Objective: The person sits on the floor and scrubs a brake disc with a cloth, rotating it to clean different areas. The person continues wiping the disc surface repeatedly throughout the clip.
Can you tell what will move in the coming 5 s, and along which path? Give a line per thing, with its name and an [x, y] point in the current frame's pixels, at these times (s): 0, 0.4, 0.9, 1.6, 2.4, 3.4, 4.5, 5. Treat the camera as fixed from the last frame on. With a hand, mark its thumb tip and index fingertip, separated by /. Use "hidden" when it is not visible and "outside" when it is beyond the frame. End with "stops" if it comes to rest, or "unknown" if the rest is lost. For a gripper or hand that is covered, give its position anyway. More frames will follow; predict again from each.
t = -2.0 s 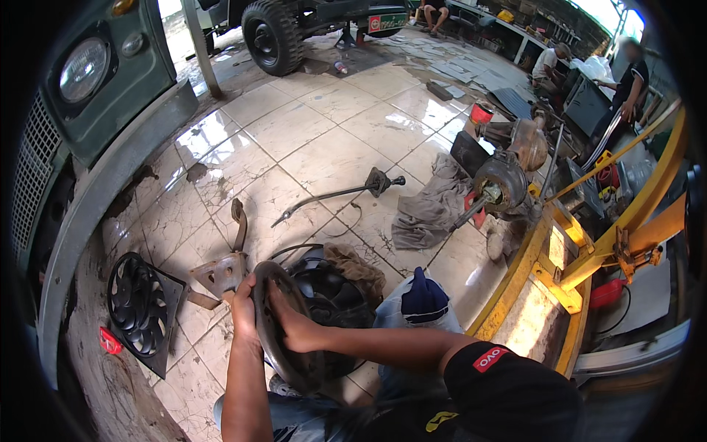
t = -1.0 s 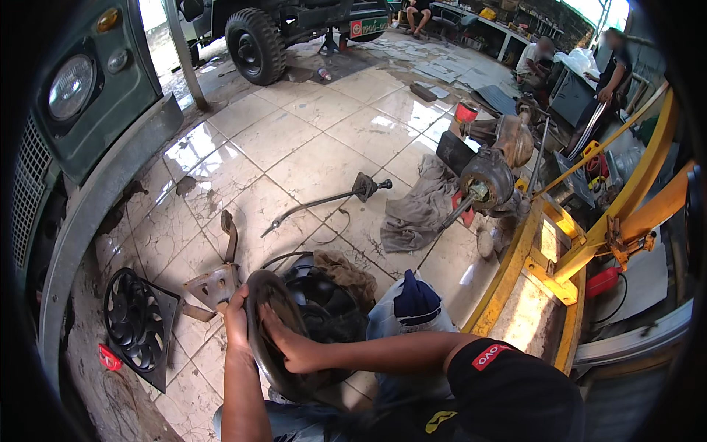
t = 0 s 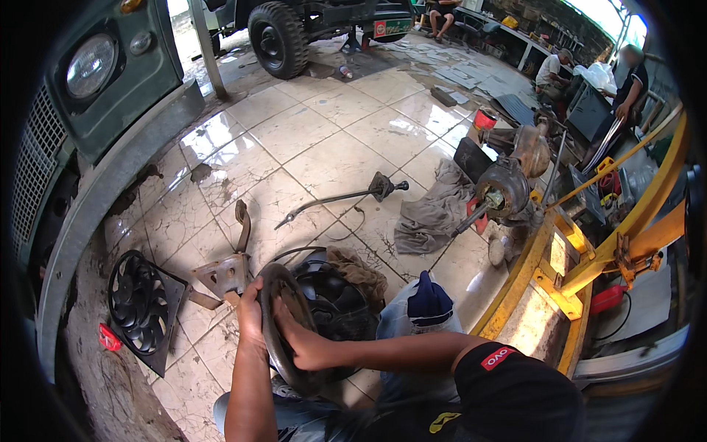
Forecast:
right hand: [282, 352]/[275, 299] [282, 359]/[272, 304] [283, 347]/[274, 294] [286, 356]/[273, 303] [283, 351]/[277, 298] [281, 347]/[282, 289] [281, 335]/[277, 283] [280, 356]/[271, 300]

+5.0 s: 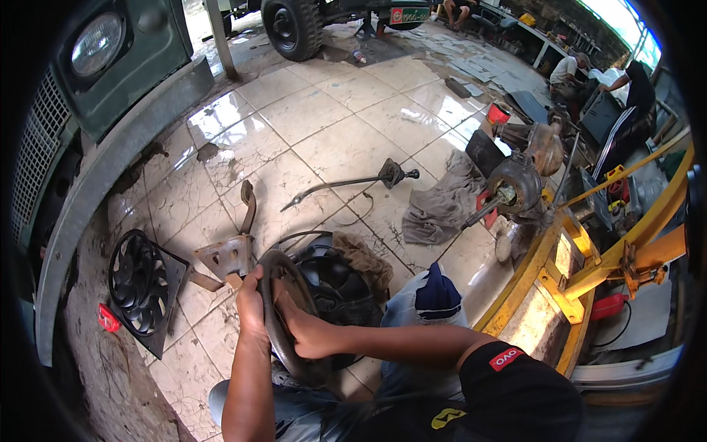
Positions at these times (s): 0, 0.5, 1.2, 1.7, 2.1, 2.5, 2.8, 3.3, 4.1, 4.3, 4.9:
small brown abrasive cloth: [282, 288] [278, 302] [276, 317] [289, 296] [288, 298] [288, 295] [280, 286] [279, 289] [278, 294] [286, 284] [287, 289]
right hand: [280, 343]/[275, 284] [290, 340]/[276, 290] [293, 352]/[274, 303] [295, 338]/[280, 309] [294, 334]/[278, 304] [284, 330]/[278, 286] [286, 335]/[278, 278] unknown

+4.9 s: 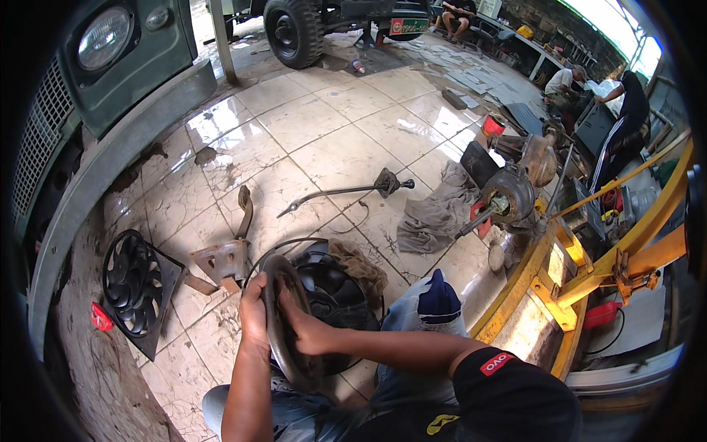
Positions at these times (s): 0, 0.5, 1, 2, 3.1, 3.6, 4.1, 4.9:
right hand: [284, 339]/[280, 283] [290, 347]/[283, 294] [289, 348]/[281, 294] [286, 348]/[280, 291] [288, 355]/[278, 297] [285, 339]/[278, 285] [284, 344]/[279, 287] [285, 352]/[279, 296]

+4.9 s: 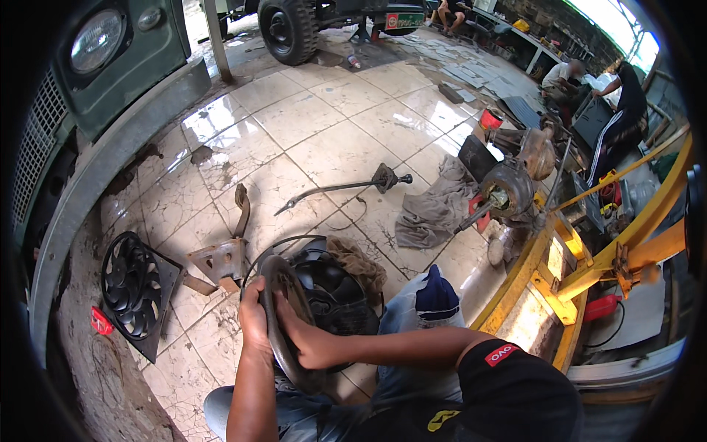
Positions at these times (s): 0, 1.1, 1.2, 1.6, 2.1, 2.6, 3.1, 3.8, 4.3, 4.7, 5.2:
small brown abrasive cloth: [281, 299] [279, 300] [278, 295] [281, 297] [285, 296] [278, 295] [279, 291] [283, 287] [282, 298] [283, 290] [283, 280]
left hand: [258, 279]/[275, 284] [255, 277]/[270, 281] [255, 278]/[270, 281] [252, 278]/[267, 279] [250, 274]/[272, 270] [252, 272]/[273, 271] [251, 271]/[266, 272] [257, 271]/[272, 274] [256, 270]/[271, 280] [261, 269]/[275, 275] [260, 264]/[274, 270]
right hand: [284, 348]/[277, 291] [285, 347]/[276, 289] [284, 344]/[276, 287] [287, 343]/[277, 287] [286, 344]/[282, 286] [292, 340]/[280, 287] [287, 331]/[274, 282] [284, 301]/[275, 290] [284, 306]/[275, 289] [285, 300]/[277, 282] [289, 287]/[272, 291]

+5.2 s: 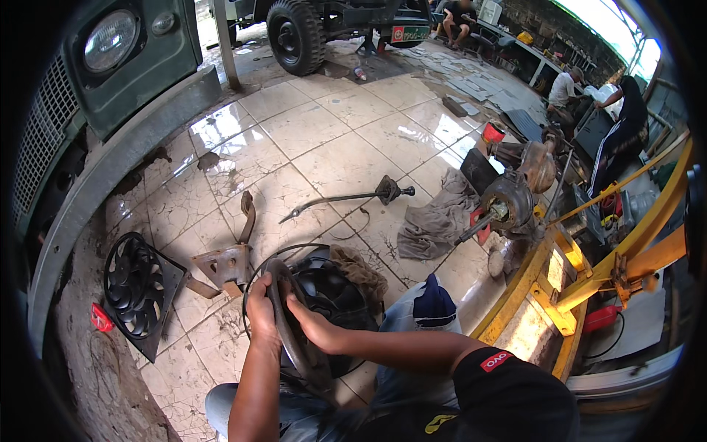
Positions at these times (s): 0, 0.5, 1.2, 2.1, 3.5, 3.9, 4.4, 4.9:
right hand: [292, 297]/[274, 300] [292, 307]/[275, 307] [292, 310]/[281, 298] [291, 312]/[286, 298] [289, 308]/[281, 292] [287, 309]/[280, 292] [290, 320]/[283, 300] [286, 316]/[281, 296]

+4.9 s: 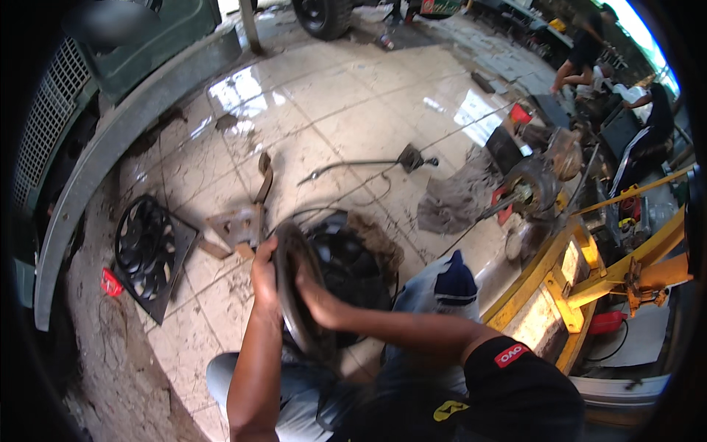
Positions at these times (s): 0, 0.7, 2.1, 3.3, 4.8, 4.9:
left hand: [270, 242]/[292, 245] [258, 246]/[280, 247] [268, 244]/[284, 250] [254, 235]/[279, 231] [258, 235]/[282, 236] [254, 233]/[278, 231]
right hand: [296, 283]/[292, 261] [289, 290]/[284, 265] [293, 292]/[289, 270] [297, 309]/[283, 286] [294, 294]/[283, 274] [298, 311]/[285, 288]

